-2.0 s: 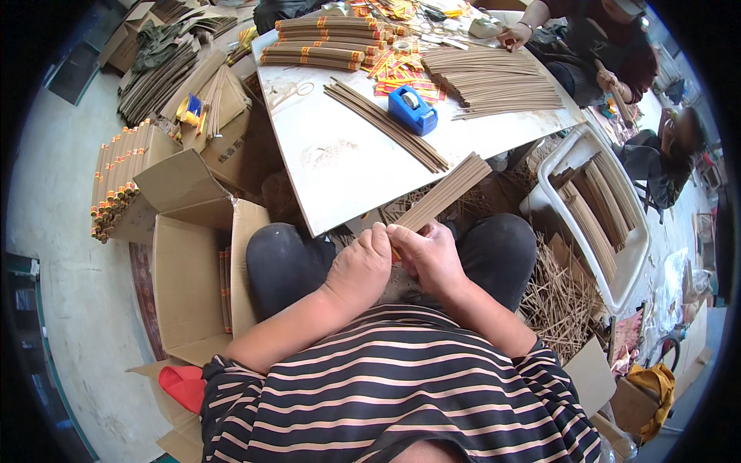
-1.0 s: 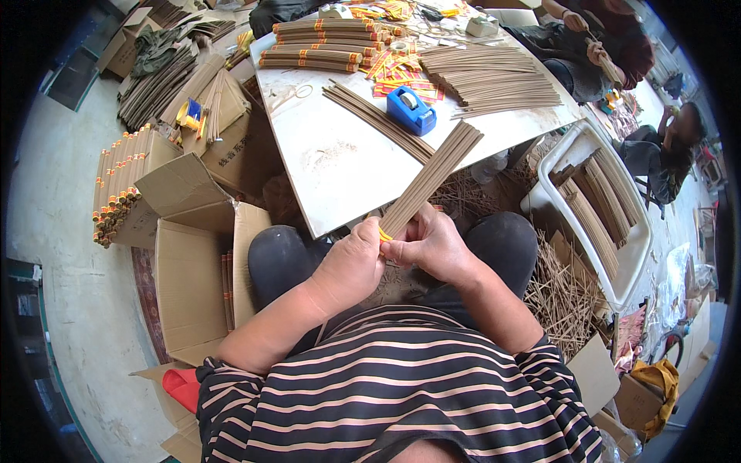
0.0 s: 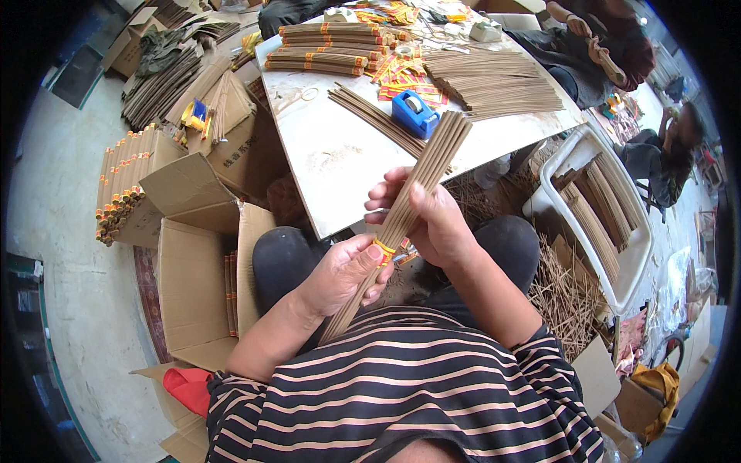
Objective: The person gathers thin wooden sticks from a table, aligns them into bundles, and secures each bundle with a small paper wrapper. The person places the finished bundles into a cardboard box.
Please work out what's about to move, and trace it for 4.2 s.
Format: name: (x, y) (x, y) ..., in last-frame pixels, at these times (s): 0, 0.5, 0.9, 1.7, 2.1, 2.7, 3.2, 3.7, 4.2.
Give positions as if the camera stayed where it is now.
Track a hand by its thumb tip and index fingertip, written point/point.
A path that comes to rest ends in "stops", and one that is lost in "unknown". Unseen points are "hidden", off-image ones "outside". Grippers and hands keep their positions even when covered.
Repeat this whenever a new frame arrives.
bundle of thin wooden sticks: (396, 227) (409, 221) (415, 218) (414, 223) (409, 223) (405, 225) (393, 215) (385, 215) (383, 216)
left hand: (376, 244)/(395, 255) (391, 251)/(403, 254) (402, 256)/(393, 234) (403, 262)/(388, 225) (397, 259)/(372, 205) (402, 259)/(375, 237) (398, 250)/(389, 244) (400, 260)/(386, 244) (397, 259)/(389, 246)
right hand: (409, 191)/(389, 182) (415, 168)/(422, 204) (426, 167)/(429, 195) (422, 176)/(425, 201) (419, 171)/(425, 190) (414, 172)/(421, 189) (392, 178)/(390, 178) (372, 250)/(376, 235) (393, 253)/(398, 253)

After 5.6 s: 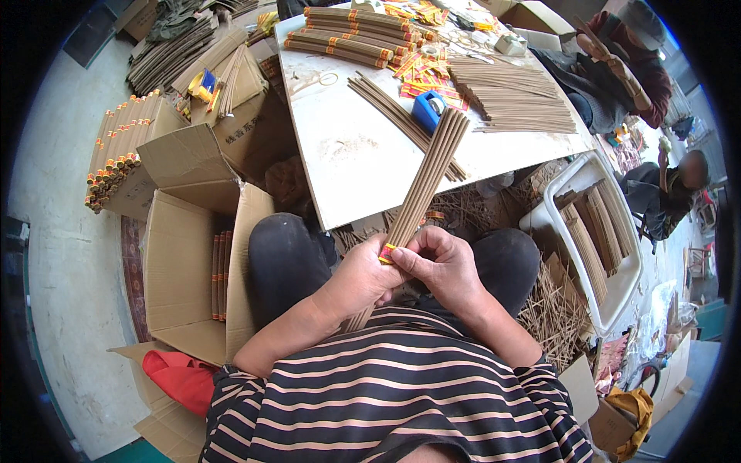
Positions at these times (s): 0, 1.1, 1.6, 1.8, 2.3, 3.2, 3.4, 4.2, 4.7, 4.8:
bundle of thin wooden sticks: (408, 220) (413, 219) (407, 217) (408, 217) (421, 218) (446, 226) (449, 236) (432, 234) stops
red and yellow paper wrapper: (388, 253) (398, 250) (394, 247) (398, 247) (404, 254) (422, 256) (400, 270) (398, 256) (404, 251) (404, 253)
left hand: (413, 265)/(406, 253) (389, 245)/(407, 258) (392, 247)/(403, 250) (393, 249)/(396, 244) (397, 254)/(402, 230) (410, 253)/(375, 193) (418, 256)/(382, 199) (413, 256)/(413, 233) (405, 253)/(406, 221) (402, 255)/(404, 221)
right hand: (396, 253)/(407, 260) (406, 252)/(414, 260) (406, 248)/(421, 248) (402, 257)/(408, 259) (412, 259)/(397, 254) (430, 264)/(395, 218) (429, 278)/(407, 232) (417, 246)/(418, 232) (416, 240)/(415, 235) (416, 238)/(414, 236)

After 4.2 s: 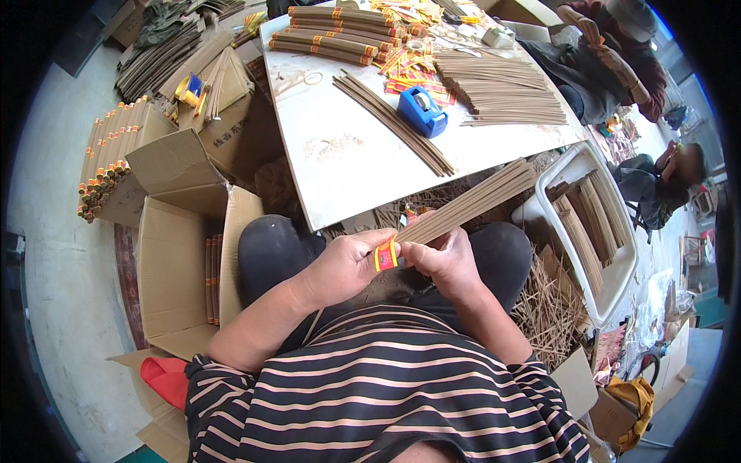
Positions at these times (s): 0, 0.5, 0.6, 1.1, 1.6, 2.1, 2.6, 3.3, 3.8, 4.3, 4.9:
bundle of thin wooden sticks: (419, 231) (420, 229) (420, 229) (411, 229) (402, 222) (401, 219) (399, 218) (404, 199) (435, 177) (361, 108) (373, 117)
red and yellow paper wrapper: (386, 255) (391, 249) (391, 252) (397, 258) (392, 231) (388, 232) (383, 233) (376, 236) (388, 214) (356, 142) (366, 145)
left hand: (400, 254)/(401, 230) (393, 251)/(392, 219) (390, 254)/(391, 218) (384, 263)/(387, 218) (376, 241)/(379, 205) (375, 243)/(374, 207) (377, 252)/(380, 213) (376, 239)/(394, 237) (394, 225)/(397, 205) (354, 138)/(369, 150) (362, 139)/(376, 150)
right hand: (403, 244)/(405, 229) (402, 237)/(402, 232) (403, 236)/(401, 233) (403, 231)/(399, 243) (393, 233)/(394, 232) (387, 238)/(394, 225) (385, 242)/(393, 221) (398, 221)/(403, 189) (426, 132)/(428, 160) (444, 102)/(447, 108) (440, 112)/(442, 116)

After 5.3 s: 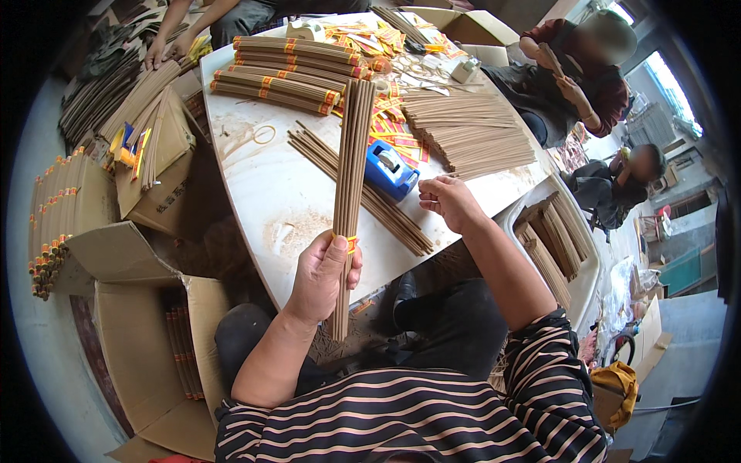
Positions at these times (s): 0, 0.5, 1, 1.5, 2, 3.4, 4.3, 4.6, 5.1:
bundle of thin wooden sticks: (348, 208) (344, 213) (345, 217) (351, 227) (356, 228) (340, 236) (303, 232) (309, 242) (293, 233)
red and yellow paper wrapper: (346, 243) (345, 245) (341, 243) (345, 246) (348, 247) (338, 253) (300, 219) (305, 224) (291, 228)
left hand: (338, 237)/(356, 243) (334, 236)/(356, 245) (352, 248)/(357, 240) (363, 257)/(361, 243) (360, 257)/(361, 245) (317, 236)/(348, 248) (283, 218)/(310, 213) (288, 218)/(309, 219) (269, 220)/(303, 221)
right hand: (420, 182)/(422, 188) (422, 180)/(418, 185) (377, 262)/(386, 265) (351, 257)/(357, 257) (358, 252)/(374, 251) (343, 256)/(357, 236) (331, 325)/(300, 244) (341, 350)/(292, 258) (320, 311)/(317, 252)

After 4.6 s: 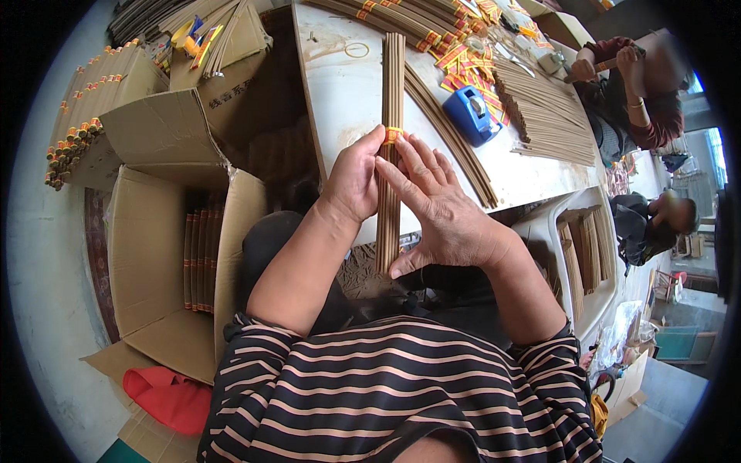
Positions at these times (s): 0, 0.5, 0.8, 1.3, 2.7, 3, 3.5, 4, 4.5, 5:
bundle of thin wooden sticks: (391, 154) (386, 136) (371, 127) (415, 92) (396, 172) (400, 196) (436, 283) (442, 313) (379, 242) (351, 200)
red and yellow paper wrapper: (393, 135) (386, 131) (377, 144) (430, 177) (446, 215) (449, 227) (438, 338) (423, 361) (382, 284) (355, 214)
left hand: (375, 125)/(399, 132) (366, 116)/(399, 128) (399, 140)/(396, 145) (503, 92)/(469, 66) (291, 6)/(271, 50) (280, 50)/(270, 104) (454, 3)/(465, 61) (572, 66)/(552, 110) unknown
right hand: (396, 274)/(381, 159) (402, 218)/(400, 165) (383, 218)/(396, 204) (394, 198)/(417, 181) (406, 214)/(430, 202) (407, 227)/(430, 209) (418, 292)/(469, 206) (433, 304)/(498, 268) (420, 346)/(397, 325) (410, 345)/(364, 316)

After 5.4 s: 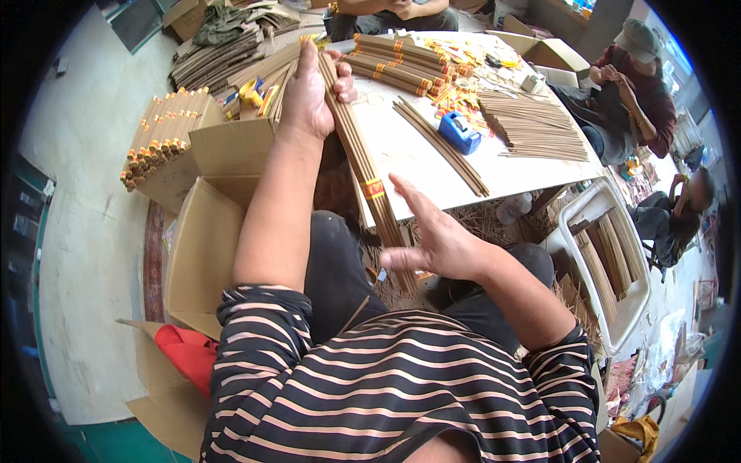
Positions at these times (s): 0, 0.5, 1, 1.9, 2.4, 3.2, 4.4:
bundle of thin wooden sticks: (365, 169) (386, 170) (390, 173) (394, 173) (391, 170) (393, 118) (430, 147)
red and yellow paper wrapper: (372, 189) (403, 203) (409, 218) hidden hidden hidden hidden
left hand: (303, 40)/(335, 56) (344, 45)/(354, 66) (365, 53)/(356, 74) (373, 70)/(359, 83) (376, 78)/(359, 86) (424, 87)/(407, 76) (474, 146)/(454, 144)
right hand: (386, 271)/(390, 185) (371, 208)/(382, 216) (378, 221)/(388, 223) (382, 207)/(395, 206) (374, 204)/(388, 199) (375, 154)/(382, 148) (377, 215)/(378, 180)

